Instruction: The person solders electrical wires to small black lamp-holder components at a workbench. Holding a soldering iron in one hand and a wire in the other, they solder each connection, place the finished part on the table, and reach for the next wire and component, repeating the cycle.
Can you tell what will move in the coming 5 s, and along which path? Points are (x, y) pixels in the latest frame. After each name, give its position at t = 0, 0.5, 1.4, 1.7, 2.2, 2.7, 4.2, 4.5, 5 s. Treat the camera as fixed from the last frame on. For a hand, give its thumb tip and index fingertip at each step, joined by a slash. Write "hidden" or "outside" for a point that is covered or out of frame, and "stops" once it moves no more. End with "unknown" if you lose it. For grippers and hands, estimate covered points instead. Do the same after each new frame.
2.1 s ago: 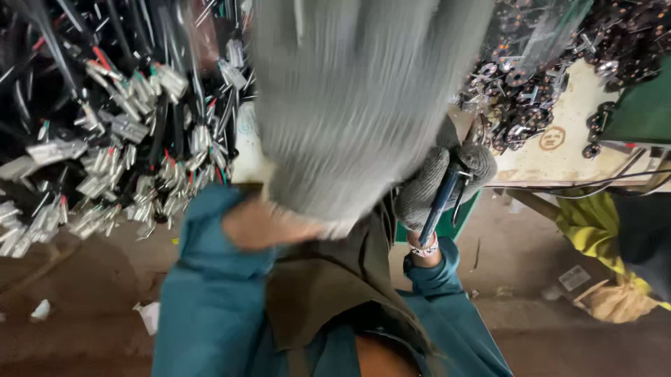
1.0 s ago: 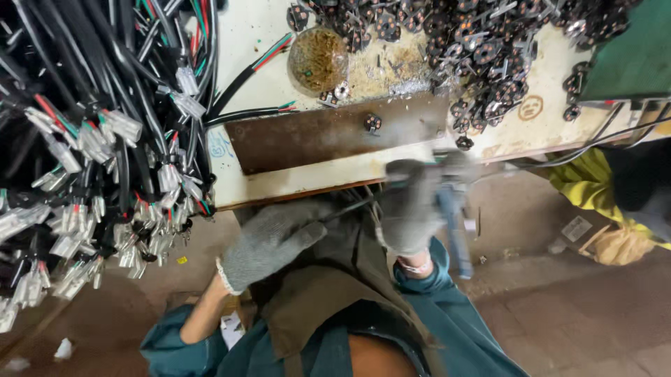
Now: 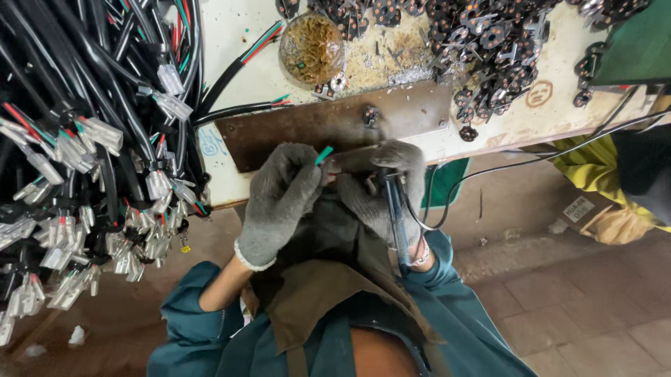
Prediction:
blue-handled soldering iron: (392, 191) (407, 193) (409, 175) (414, 160) (390, 161) (391, 191) (377, 191) (383, 192) (382, 191)
black cable with red and green wires: (317, 168) (328, 184) (322, 182) (299, 96) (310, 140) (325, 142) hidden hidden hidden
small black lamp-holder disc: (370, 115) (370, 115) (370, 115) (370, 115) (344, 126) stops
left hand: (315, 171)/(318, 166) (329, 191)/(330, 180) (344, 184)/(339, 172) (312, 102)/(302, 92) (316, 143)/(313, 132) (327, 146)/(326, 134) (336, 144)/(333, 129) (337, 143)/(334, 125) (337, 142)/(331, 130)
right hand: (341, 177)/(348, 165) (359, 177)/(368, 172) (355, 177)/(381, 156) (370, 137)/(403, 132) (351, 142)/(378, 135) (369, 180)/(374, 168) (358, 177)/(362, 172) (361, 174)/(365, 169) (364, 178)/(364, 169)

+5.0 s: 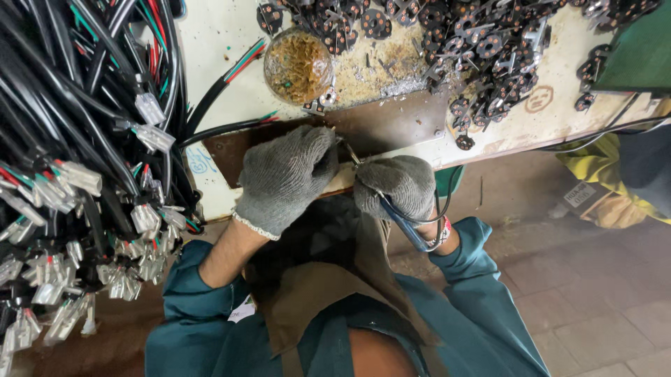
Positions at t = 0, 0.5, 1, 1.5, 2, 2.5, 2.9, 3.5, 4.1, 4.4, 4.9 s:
blue-handled soldering iron: (382, 198) (414, 199) (433, 205) (352, 201) (388, 187) (403, 184) (401, 180) (418, 175) (381, 180) stops
black cable with red and green wires: hidden hidden hidden (315, 161) (312, 179) (323, 167) (324, 166) (286, 63) (328, 166) (330, 156) (333, 150)
small black lamp-holder disc: (335, 136) (337, 140) (330, 143) (331, 144) (329, 139) (335, 133) (338, 133) (243, 21) (336, 147) (340, 146) (344, 147)
left hand: (333, 152)/(327, 140) (334, 154)/(328, 141) (327, 154)/(320, 155) (328, 154)/(317, 152) (330, 180)/(316, 157) (325, 175)/(320, 165) (328, 175)/(324, 169) (284, 66)/(275, 60) (319, 176)/(319, 165) (329, 169)/(331, 161) (331, 158)/(328, 146)
right hand: (363, 185)/(362, 176) (384, 190)/(393, 169) (377, 188)/(390, 170) (335, 192)/(337, 181) (344, 178)/(352, 167) (344, 178)/(356, 159) (350, 174)/(358, 162) (374, 153)/(394, 143) (344, 160)/(366, 152) (351, 165)/(363, 152) (339, 164)/(359, 148)

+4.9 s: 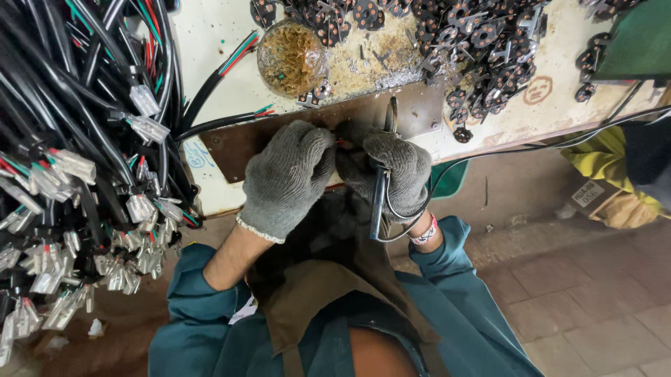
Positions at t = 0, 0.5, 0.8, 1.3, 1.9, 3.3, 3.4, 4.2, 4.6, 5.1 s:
blue-handled soldering iron: (383, 171) (393, 197) (377, 201) (382, 199) (378, 199) (412, 174) (389, 160) (431, 200) (407, 171) (421, 159)
black cable with red and green wires: (331, 145) (332, 142) hidden hidden hidden (299, 154) (299, 151) (297, 151) (313, 164) (335, 183)
small black lamp-holder disc: (342, 141) (339, 141) (337, 140) (339, 139) (338, 141) (310, 139) (309, 138) (307, 138) (335, 143) hidden
left hand: (330, 153)/(326, 140) (330, 150)/(325, 138) (331, 155)/(325, 144) (333, 159)/(331, 143) (335, 161)/(330, 145) (305, 151)/(300, 146) (305, 151)/(298, 146) (303, 153)/(300, 148) (330, 157)/(324, 148) (309, 193)/(306, 171)
right hand: (338, 159)/(357, 142) (367, 178)/(368, 168) (362, 200)/(360, 182) (365, 192)/(363, 175) (356, 188)/(360, 173) (367, 143)/(409, 121) (355, 135)/(391, 115) (394, 148)/(414, 123) (371, 159)/(386, 141) (383, 133)/(413, 129)

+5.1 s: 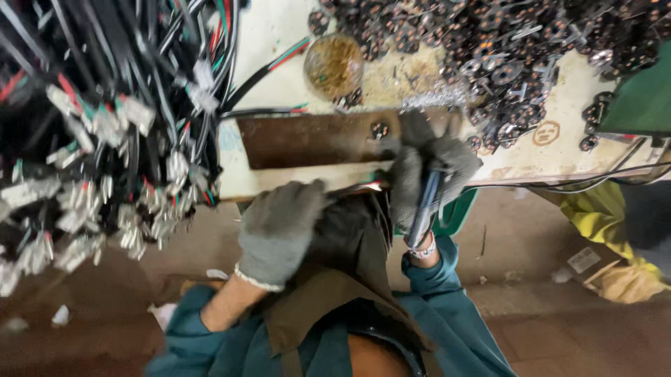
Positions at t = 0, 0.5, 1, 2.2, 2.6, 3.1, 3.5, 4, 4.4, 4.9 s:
blue-handled soldering iron: (434, 180) (439, 172) (436, 186) (408, 209) (404, 207) (405, 200) (425, 191) (416, 177) (417, 205) (395, 213)
black cable with red and green wires: hidden hidden hidden (333, 182) (327, 175) (340, 193) (318, 151) (320, 147) (344, 150) (347, 152)
small black lamp-holder disc: (379, 130) (379, 130) (379, 130) (379, 130) (379, 130) (379, 130) (379, 130) (378, 139) (358, 141) (358, 141)
left hand: (325, 195)/(327, 174) (171, 121)/(162, 68) (276, 232)/(284, 217) (325, 194)/(327, 178) (330, 194)/(326, 173) (332, 201)/(333, 189) (323, 155)/(316, 151) (325, 144)/(316, 138) (346, 161)/(343, 147) (348, 160)/(345, 148)
right hand: (402, 152)/(430, 152) (416, 141)/(445, 145) (404, 168)/(416, 153) (353, 197)/(361, 179) (352, 198)/(361, 182) (350, 198)/(366, 181) (379, 157)/(387, 156) (385, 154)/(409, 148) (383, 199)/(391, 183) (373, 198)/(379, 186)

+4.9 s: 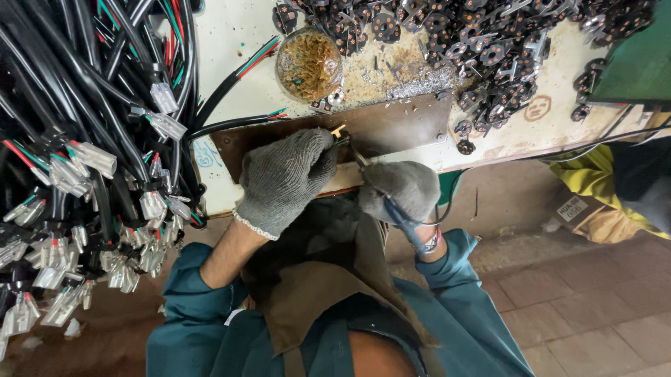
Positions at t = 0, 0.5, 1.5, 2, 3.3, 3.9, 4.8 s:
blue-handled soldering iron: (388, 201) (384, 201) (383, 199) (447, 186) (391, 186) (393, 195) (391, 194)
black cable with red and green wires: (331, 147) hidden hidden hidden (325, 157) (328, 159) (329, 169)
left hand: (333, 154)/(329, 143) (339, 161)/(337, 141) (337, 151)/(332, 145) (338, 155)/(330, 146) (320, 175)/(324, 161) (327, 177)/(324, 170) (326, 173)/(323, 169)
right hand: (363, 187)/(368, 176) (364, 179)/(365, 176) (357, 186)/(361, 170) (380, 177)/(391, 164) (338, 177)/(346, 164) (341, 180)/(348, 170) (338, 179)/(361, 168)

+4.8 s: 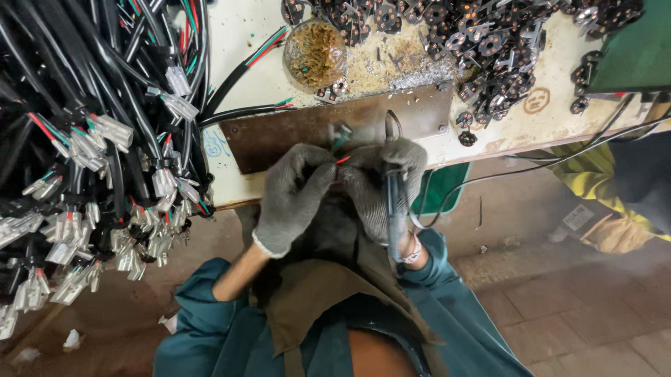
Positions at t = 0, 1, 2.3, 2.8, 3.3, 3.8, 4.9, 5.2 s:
blue-handled soldering iron: (394, 183) (410, 177) (377, 174) (378, 173) (392, 195) (381, 203) stops
black cable with red and green wires: (333, 161) (308, 140) (346, 178) (333, 148) (334, 144) hidden hidden hidden
small black lamp-holder disc: (339, 133) (307, 109) (347, 142) (345, 146) (340, 140) stops
left hand: (331, 166)/(328, 162) (306, 149)/(303, 144) (335, 174)/(337, 165) (333, 153)/(329, 141) (336, 150)/(329, 139) (338, 162)/(331, 146) (338, 156)/(329, 144) (338, 156)/(330, 147)
right hand: (342, 170)/(365, 158) (360, 160)/(390, 144) (350, 162)/(364, 147) (342, 157)/(349, 134) (367, 180)/(371, 166) (364, 200)/(363, 183) (359, 190)/(355, 180) (361, 195)/(358, 180)

